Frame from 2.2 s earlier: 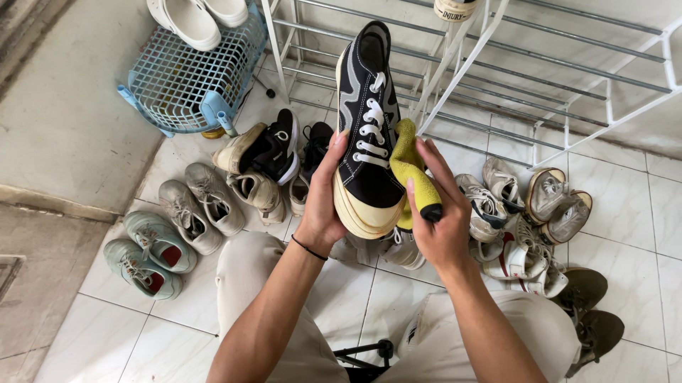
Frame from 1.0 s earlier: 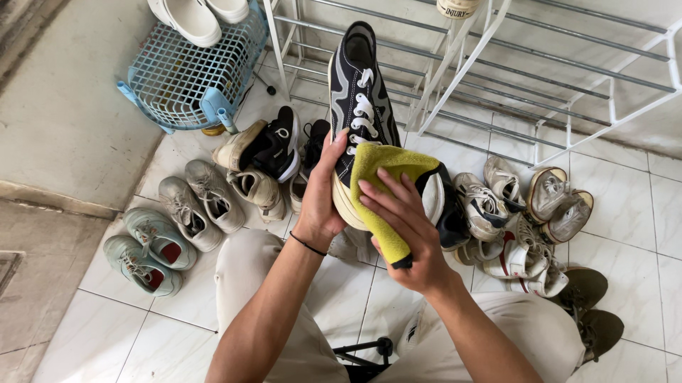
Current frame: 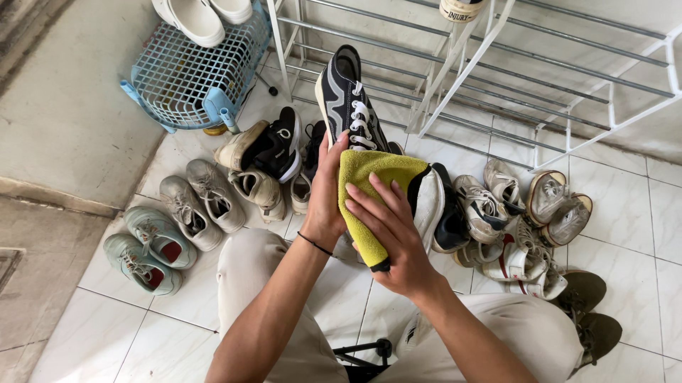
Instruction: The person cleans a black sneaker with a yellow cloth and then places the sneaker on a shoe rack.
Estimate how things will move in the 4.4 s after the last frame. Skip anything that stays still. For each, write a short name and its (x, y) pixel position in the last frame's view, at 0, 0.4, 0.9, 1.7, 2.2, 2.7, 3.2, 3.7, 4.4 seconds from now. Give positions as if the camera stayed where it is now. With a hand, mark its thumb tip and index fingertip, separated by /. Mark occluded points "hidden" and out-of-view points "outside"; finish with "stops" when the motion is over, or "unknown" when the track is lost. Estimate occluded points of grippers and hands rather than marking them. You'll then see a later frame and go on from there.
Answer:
black sneaker with orange sole: (356, 135) (353, 132) (356, 136) (384, 173) (380, 172) (394, 183) (394, 171) (378, 181) (387, 201)
yellow cloth: (378, 197) (383, 185) (396, 185) (449, 180) (427, 181) (440, 179) (435, 172) (417, 178) (441, 169)
left hand: (340, 138)/(344, 121) (336, 138)/(344, 125) (351, 143)/(341, 121) (400, 222)/(395, 136) (390, 225)/(405, 154) (407, 229)/(399, 143) (412, 218)/(367, 129) (395, 181)/(350, 125) (415, 196)/(378, 144)
right hand: (357, 235)/(350, 202) (364, 220)/(361, 186) (364, 212)/(386, 173) (434, 179)/(441, 161) (412, 194)/(413, 170) (432, 190)/(433, 162) (424, 198)/(432, 161) (410, 221)/(409, 162) (439, 198)/(439, 141)

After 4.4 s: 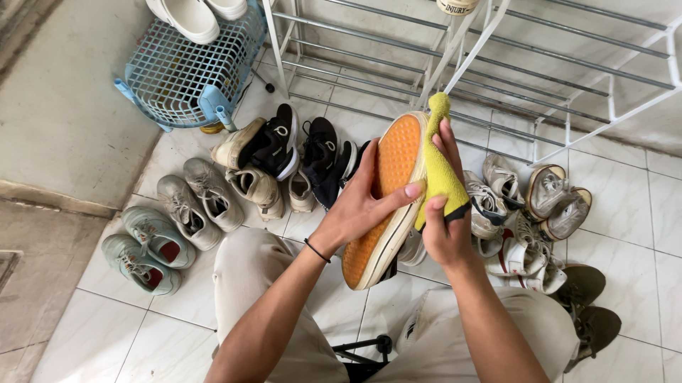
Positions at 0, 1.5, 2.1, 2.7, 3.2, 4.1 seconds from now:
black sneaker with orange sole: (386, 198) (380, 201) (378, 194) (356, 177) (348, 173) (347, 172)
yellow cloth: (440, 165) (428, 165) (419, 164) (389, 176) (383, 179) (380, 180)
left hand: (414, 193)/(376, 140) (403, 181)/(366, 139) (391, 165)/(360, 136) (357, 139)/(334, 125) (347, 136)/(321, 127) (343, 134)/(323, 125)
right hand: (438, 194)/(438, 136) (422, 191)/(426, 139) (414, 193)/(411, 142) (371, 210)/(374, 164) (364, 222)/(367, 171) (359, 226)/(362, 171)

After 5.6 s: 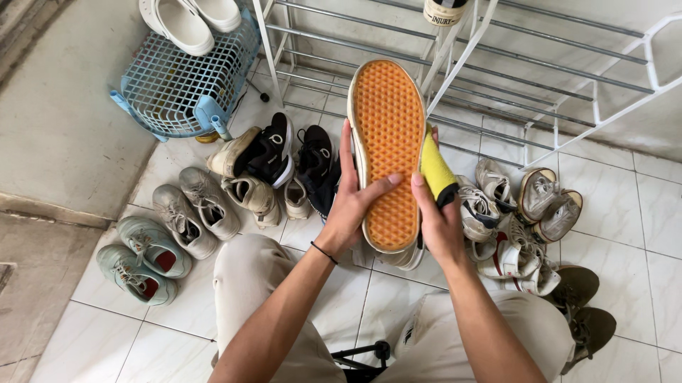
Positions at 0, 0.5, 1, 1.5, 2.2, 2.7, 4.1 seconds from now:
black sneaker with orange sole: (388, 154) (367, 148) (357, 148) (365, 145) (333, 134) (337, 140) (396, 171)
yellow cloth: (436, 170) (408, 169) (394, 172) (397, 171) (375, 190) (374, 191) (443, 145)
left hand: (395, 180)/(348, 121) (376, 171)/(330, 112) (365, 159)/(336, 119) (362, 153)/(327, 110) (336, 143)/(291, 109) (340, 147)/(297, 112) (396, 180)/(375, 124)
right hand: (416, 177)/(431, 139) (395, 187)/(400, 146) (375, 205)/(373, 165) (372, 214)/(371, 166) (352, 242)/(347, 190) (353, 240)/(347, 189) (423, 167)/(429, 127)

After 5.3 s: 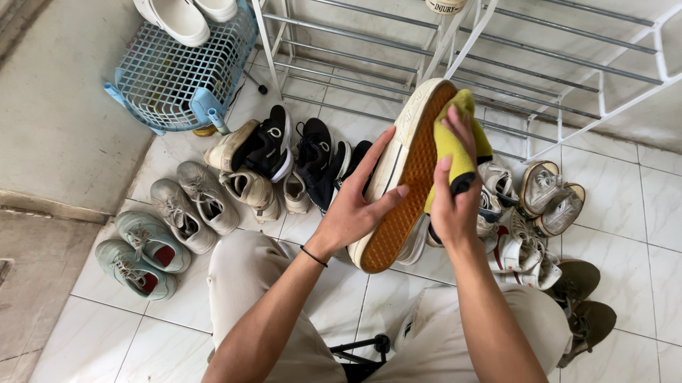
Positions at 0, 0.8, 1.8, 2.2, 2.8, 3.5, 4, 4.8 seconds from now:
black sneaker with orange sole: (406, 176) (411, 172) (396, 181) (397, 186) (394, 184) (398, 176) (396, 183) (393, 192)
yellow cloth: (458, 144) (470, 156) (444, 144) (448, 141) (445, 138) (444, 143) (449, 141) (431, 145)
left hand: (405, 192)/(391, 129) (400, 193)/(387, 130) (402, 205)/(385, 129) (405, 210)/(392, 135) (401, 202)/(385, 132) (405, 197)/(384, 121) (403, 203)/(391, 130) (405, 207)/(397, 129)
right hand: (445, 155)/(443, 120) (507, 153)/(473, 127) (434, 166)/(439, 126) (432, 164)/(436, 127) (431, 160)/(439, 117) (436, 158)/(443, 119) (435, 160)/(444, 118) (417, 173)/(406, 141)

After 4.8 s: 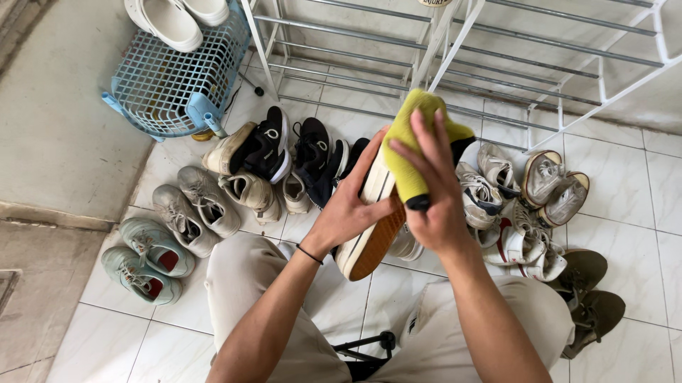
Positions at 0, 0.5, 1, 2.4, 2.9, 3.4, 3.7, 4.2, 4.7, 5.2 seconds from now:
black sneaker with orange sole: (384, 189) (385, 189) (385, 188) (380, 183) (371, 174) (355, 161) (345, 155) (330, 148) (316, 142) (313, 141)
yellow cloth: (419, 141) (427, 135) (428, 136) (424, 141) (400, 142) (371, 166) (363, 180) (361, 184) (354, 190) (356, 188)
left hand: (397, 205)/(385, 127) (394, 208)/(386, 128) (395, 208)/(386, 129) (372, 167)/(367, 126) (358, 156)/(343, 116) (338, 142)/(319, 107) (326, 142)/(306, 108) (304, 138)/(278, 107) (290, 137)/(265, 109) (287, 134)/(261, 106)
right hand: (406, 170)/(394, 139) (410, 160)/(404, 133) (410, 162)/(404, 135) (402, 177)/(411, 131) (386, 175)/(390, 134) (364, 195)/(356, 158) (362, 217)/(346, 177) (361, 227)/(342, 182) (361, 235)/(335, 190) (363, 232)/(336, 187)

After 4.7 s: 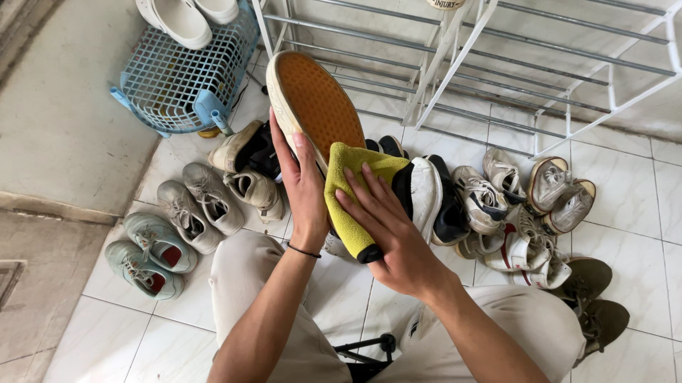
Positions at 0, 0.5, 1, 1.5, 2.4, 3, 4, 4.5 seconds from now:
black sneaker with orange sole: (324, 143) (320, 141) (339, 144) (325, 142) (307, 144) (309, 143) (318, 140) (318, 137)
yellow cloth: (361, 191) (363, 190) (386, 180) (381, 185) (380, 195) (374, 195) (359, 187) (363, 190)
left hand: (298, 137)/(273, 108) (294, 133)/(269, 105) (342, 141)/(333, 121) (328, 137)/(311, 110) (289, 124)/(286, 110) (294, 128)/(288, 115) (332, 136)/(305, 110) (337, 141)/(305, 112)
right hand: (366, 237)/(342, 191) (369, 234)/(343, 188) (381, 191)/(374, 160) (380, 194)/(366, 182) (392, 211)/(377, 209) (372, 222)/(369, 178) (371, 225)/(348, 175) (375, 224)/(353, 174)

